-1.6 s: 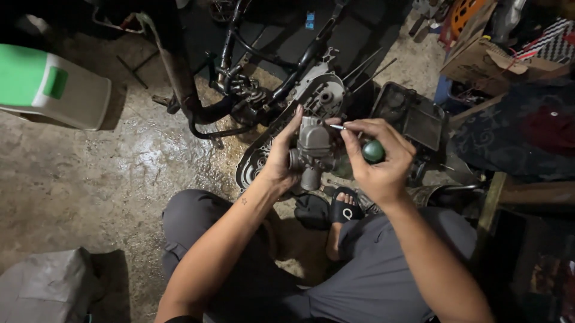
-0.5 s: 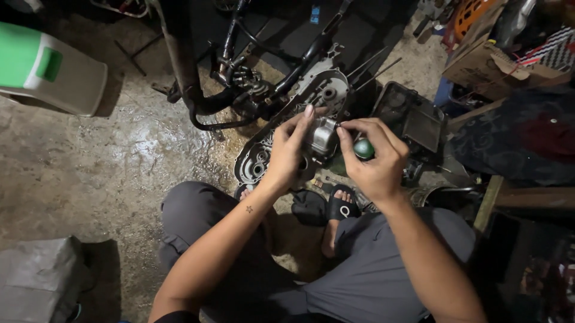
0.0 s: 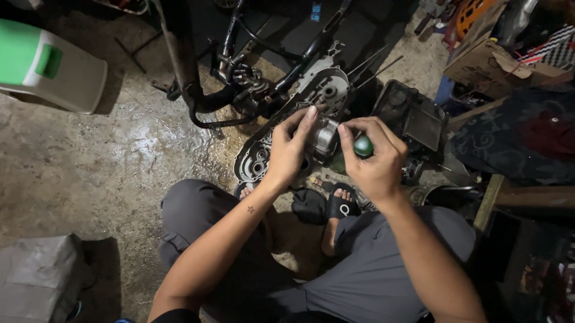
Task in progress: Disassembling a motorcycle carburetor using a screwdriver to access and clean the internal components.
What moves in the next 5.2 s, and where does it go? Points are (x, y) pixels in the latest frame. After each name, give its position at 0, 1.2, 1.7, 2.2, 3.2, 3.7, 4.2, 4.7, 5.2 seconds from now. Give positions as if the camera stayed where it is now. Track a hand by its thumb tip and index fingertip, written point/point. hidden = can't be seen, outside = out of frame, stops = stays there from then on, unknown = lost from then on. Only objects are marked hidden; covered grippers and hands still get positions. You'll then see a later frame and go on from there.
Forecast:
gray metal carburetor: (321, 143) (320, 143) (321, 143) (321, 143) (311, 142) (310, 144) (313, 148) (314, 149) (302, 143)
green and black handled screwdriver: (363, 145) (362, 145) (363, 145) (362, 144) (402, 128) (411, 135) (409, 135) (409, 135) (390, 124)
left hand: (316, 113)/(327, 109) (316, 113)/(327, 109) (312, 115)/(326, 113) (317, 115)/(330, 112) (303, 103)/(322, 114) (295, 108)/(314, 121) (301, 110)/(318, 128) (303, 111)/(316, 128) (292, 106)/(316, 122)
right hand: (344, 123)/(345, 128) (345, 126)/(346, 131) (345, 126)/(347, 132) (345, 124)/(346, 131) (382, 121)/(402, 108) (438, 148)/(464, 126) (437, 148)/(461, 124) (437, 148)/(460, 126) (411, 127)/(438, 104)

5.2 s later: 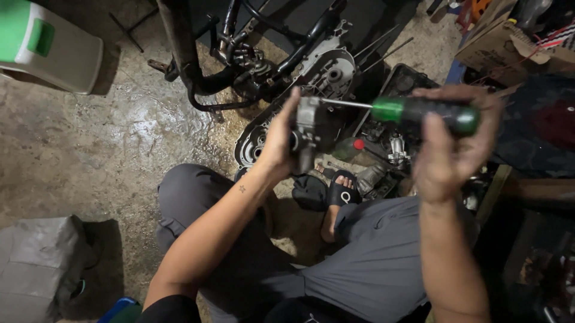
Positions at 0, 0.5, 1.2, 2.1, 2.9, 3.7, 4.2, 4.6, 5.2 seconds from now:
gray metal carburetor: (306, 131) (299, 117) (298, 116) (299, 117) (309, 126) (317, 138) (320, 141) (328, 153) (340, 177)
green and black handled screwdriver: (402, 111) (398, 100) (392, 103) (388, 103) (391, 115) (406, 115) (406, 120) (411, 128) (428, 173)
left hand: (296, 91)/(321, 108) (281, 81)/(301, 90) (279, 82)/(300, 94) (276, 81)/(299, 99) (291, 88)/(313, 102) (308, 99)/(324, 113) (313, 103)/(327, 122) (326, 115)/(337, 134) (347, 142)/(362, 151)
right hand: (424, 115)/(457, 91) (436, 111)/(459, 69) (426, 112)/(454, 77) (426, 101)/(448, 80) (433, 120)/(454, 94) (430, 126)/(473, 85) (427, 120)/(473, 95) (406, 137)/(464, 108) (472, 167)/(471, 186)

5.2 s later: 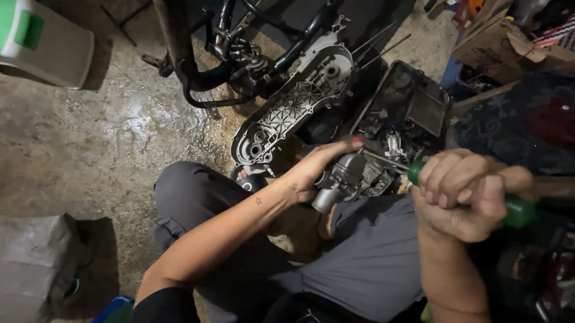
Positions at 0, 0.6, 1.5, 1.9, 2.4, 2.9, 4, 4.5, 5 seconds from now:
gray metal carburetor: (342, 179) (345, 179) (340, 171) (342, 173) (340, 174) (340, 176) (345, 181) (335, 151) (284, 111)
green and black handled screwdriver: (436, 179) (443, 179) (454, 176) (452, 175) (445, 178) (449, 178) (451, 188) (471, 178) (419, 157)
left hand: (350, 144)/(364, 152) (353, 145)/(367, 145) (350, 132)/(360, 145) (352, 138)/(365, 140) (351, 141)/(364, 144) (353, 141)/(364, 147) (359, 147)/(368, 153) (338, 112)/(347, 129) (256, 71)/(291, 76)
right hand: (481, 174)/(479, 194) (510, 177)/(503, 188) (532, 172)/(511, 186) (532, 171)/(513, 182) (508, 179)/(491, 189) (517, 177)/(499, 187) (466, 203)/(463, 215) (547, 220)/(519, 220) (386, 144)/(393, 130)

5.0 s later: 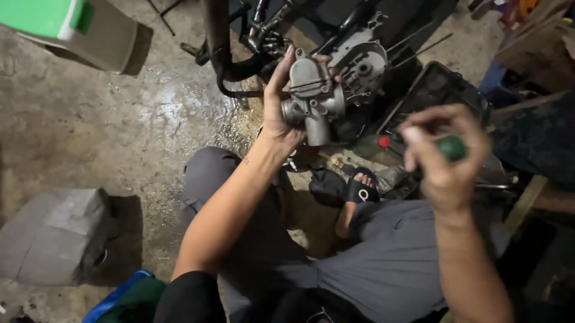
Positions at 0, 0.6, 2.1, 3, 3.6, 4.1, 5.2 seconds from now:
gray metal carburetor: (313, 95) (313, 100) (350, 93) (358, 101) (388, 87) (399, 89) (404, 111)
green and black handled screwdriver: (448, 149) (388, 153) (397, 147) (410, 141) (420, 152) (412, 154) (379, 166)
left hand: (288, 54)/(323, 60) (290, 55)/(326, 64) (320, 71)/(354, 78) (326, 81)/(364, 92) (331, 84)/(369, 85) (360, 108)/(357, 74) (386, 145)/(371, 88)
right hand: (414, 134)/(422, 120) (355, 145)/(357, 134) (357, 132)/(376, 114) (377, 121)/(386, 109) (441, 114)/(418, 101) (470, 104)/(425, 110) (439, 101)/(411, 89)

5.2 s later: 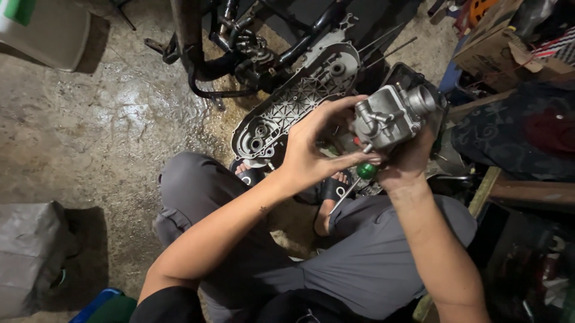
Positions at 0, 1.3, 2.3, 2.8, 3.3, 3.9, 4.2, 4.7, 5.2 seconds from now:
gray metal carburetor: (391, 117) (367, 114) (366, 114) (323, 136) (343, 129) (331, 135) (334, 140) (340, 153) (340, 153)
green and black handled screwdriver: (367, 170) (369, 163) (368, 163) (348, 167) (373, 157) (436, 162) (447, 204) (423, 196) (420, 195)
left hand: (375, 150)/(361, 94) (370, 146)/(338, 85) (328, 101)/(348, 70) (300, 102)/(340, 83) (334, 91)/(342, 75) (318, 102)/(336, 103) (317, 109)/(337, 110) (329, 120)/(346, 124) (328, 120)/(346, 123)
right hand: (423, 106)/(395, 94) (398, 126)/(360, 108) (405, 127)/(358, 123) (311, 172)/(329, 124) (331, 162)/(344, 107) (416, 142)/(404, 149) (533, 265)/(494, 254) (496, 247)/(457, 247) (493, 254)/(450, 247)

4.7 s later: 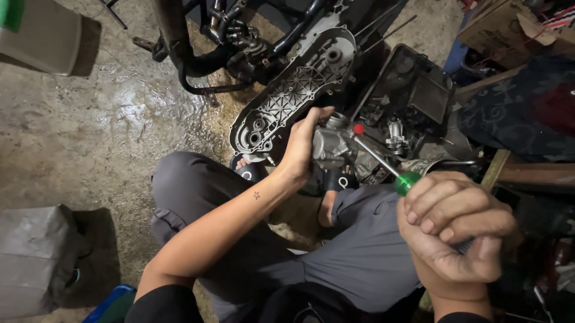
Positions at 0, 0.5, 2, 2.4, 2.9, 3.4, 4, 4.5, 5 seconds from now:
gray metal carburetor: (332, 144) (332, 144) (331, 144) (331, 144) (328, 140) (331, 145) (331, 146) (311, 108) (289, 88)
green and black handled screwdriver: (413, 188) (410, 187) (410, 187) (405, 188) (407, 179) (412, 185) (411, 196) (410, 135) (383, 114)
left hand: (318, 111)/(338, 114) (318, 110)/(337, 112) (319, 111)/(337, 114) (321, 111)/(336, 112) (308, 109)/(327, 107) (316, 114)/(332, 122) (314, 115)/(335, 118) (290, 80)/(306, 78) (264, 56)/(281, 51)
right hand: (489, 240)/(450, 239) (485, 249)/(442, 240) (492, 231)/(454, 227) (422, 230)/(422, 223) (479, 256)/(457, 215) (490, 245)/(470, 219) (454, 277)/(448, 250) (450, 161)/(449, 123) (394, 142)/(400, 124)

